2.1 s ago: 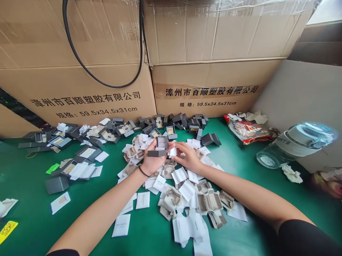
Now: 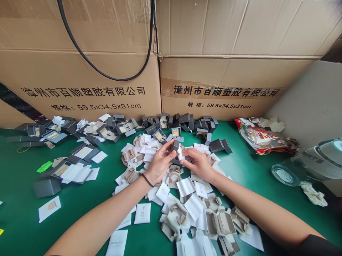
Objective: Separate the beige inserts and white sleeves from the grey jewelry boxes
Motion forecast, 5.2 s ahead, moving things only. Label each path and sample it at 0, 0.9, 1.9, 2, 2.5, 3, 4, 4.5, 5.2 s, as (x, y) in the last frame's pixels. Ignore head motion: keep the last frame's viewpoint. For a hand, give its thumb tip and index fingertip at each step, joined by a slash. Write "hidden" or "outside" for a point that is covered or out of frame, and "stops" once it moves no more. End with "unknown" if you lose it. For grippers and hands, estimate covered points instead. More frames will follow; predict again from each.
small white folded sleeve: (181, 152) (182, 154) (178, 152) (178, 152) (182, 154) (184, 157) (184, 160) (182, 158) hidden
left hand: (176, 151)/(173, 141) (178, 152)/(176, 142) (171, 147)/(170, 140) (171, 147)/(170, 139) (177, 152)/(175, 142) (178, 153)/(177, 143) (179, 152)/(179, 145) stops

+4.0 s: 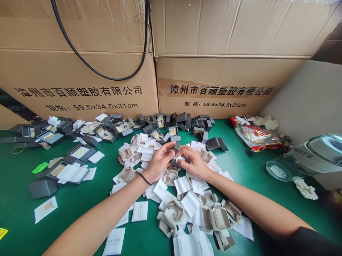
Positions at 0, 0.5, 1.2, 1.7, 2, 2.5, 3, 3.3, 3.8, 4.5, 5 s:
right hand: (180, 160)/(177, 157) (179, 158)/(178, 156) (178, 161)/(176, 160) (178, 162)/(176, 159) (178, 160)/(177, 162) (175, 159)/(178, 164) (176, 163)/(174, 161) (176, 162)/(173, 162) (179, 160)/(175, 159) (181, 153)/(181, 151) (183, 151)/(183, 152)

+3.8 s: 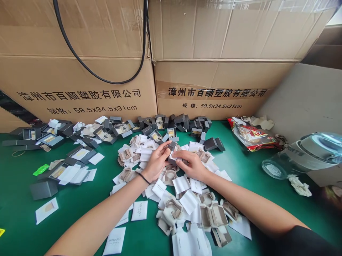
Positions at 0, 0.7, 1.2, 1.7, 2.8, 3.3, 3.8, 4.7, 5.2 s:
small white folded sleeve: (174, 155) (178, 161) (180, 158) (178, 158) (178, 160) hidden hidden (175, 157) (178, 158)
left hand: (170, 149)/(171, 142) (172, 151)/(176, 144) (176, 155)/(176, 146) (175, 155)/(174, 146) (177, 158)/(174, 146) (177, 158)/(175, 146) (174, 154)/(174, 147) (171, 150)/(174, 145) (171, 151)/(175, 144)
right hand: (177, 160)/(173, 159) (179, 153)/(180, 152) (181, 151)/(181, 152) (181, 150)/(185, 151) (178, 155)/(178, 157) (178, 155)/(178, 158) (175, 159)/(172, 158) (179, 154)/(176, 154) (179, 150)/(179, 155)

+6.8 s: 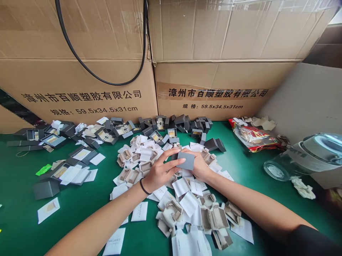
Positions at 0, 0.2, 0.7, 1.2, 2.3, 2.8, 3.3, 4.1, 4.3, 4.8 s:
grey hinged jewelry box: (185, 161) (184, 162) (178, 153) (184, 143) (175, 115) (172, 116) stops
left hand: (176, 168)/(184, 161) (176, 171)/(183, 163) (177, 165)/(178, 152) (184, 150)/(188, 140) (188, 128)/(189, 130) (188, 131)/(187, 135) (193, 126)/(191, 127) (144, 143)/(139, 134) (152, 142)/(151, 131) (157, 142)/(157, 133)
right hand: (179, 163)/(180, 162) (179, 165)/(183, 165) (178, 162)/(175, 152) (185, 153)/(182, 142) (186, 151)/(181, 145) (186, 151)/(180, 149) (186, 148)/(181, 146) (185, 149)/(180, 154) (183, 150)/(180, 155) (182, 151)/(179, 155)

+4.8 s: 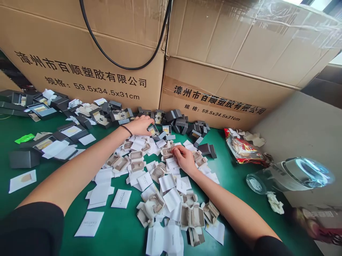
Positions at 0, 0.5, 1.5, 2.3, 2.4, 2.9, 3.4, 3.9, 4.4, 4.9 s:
grey jewelry box with beige insert: (152, 130) (144, 121) (121, 134) (122, 137) (121, 137) (141, 145) (137, 146) (141, 145) (153, 152) (153, 152)
left hand: (151, 135)/(153, 126) (148, 124)/(149, 117) (116, 123)/(124, 126) (121, 125)/(131, 131) (118, 123)/(129, 129) (130, 129)/(146, 132) (135, 133)/(147, 138) (134, 133)/(146, 131) (149, 147)/(154, 140) (151, 148)/(154, 138)
right hand: (175, 148)/(171, 152) (174, 149)/(171, 153) (172, 151)/(168, 154) (175, 150)/(171, 152) (175, 150)/(171, 152) (172, 153)/(168, 154) (157, 163)/(152, 160) (155, 161)/(152, 162) (169, 146)/(169, 148) (165, 150)/(167, 150)

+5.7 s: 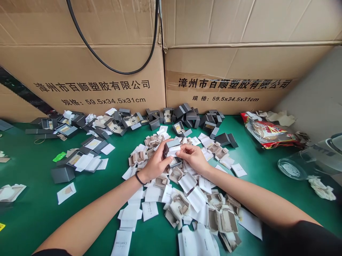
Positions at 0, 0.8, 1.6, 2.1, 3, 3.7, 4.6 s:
left hand: (173, 156)/(173, 140) (172, 154)/(174, 141) (167, 149)/(168, 140) (169, 154)/(170, 141) (172, 153)/(175, 141) (170, 152)/(172, 141) (168, 148)/(168, 140)
right hand: (177, 153)/(179, 154) (176, 153)/(181, 153) (176, 155)/(182, 165) (178, 158)/(174, 158) (178, 157)/(179, 161) (176, 158)/(175, 158) (177, 155)/(172, 145)

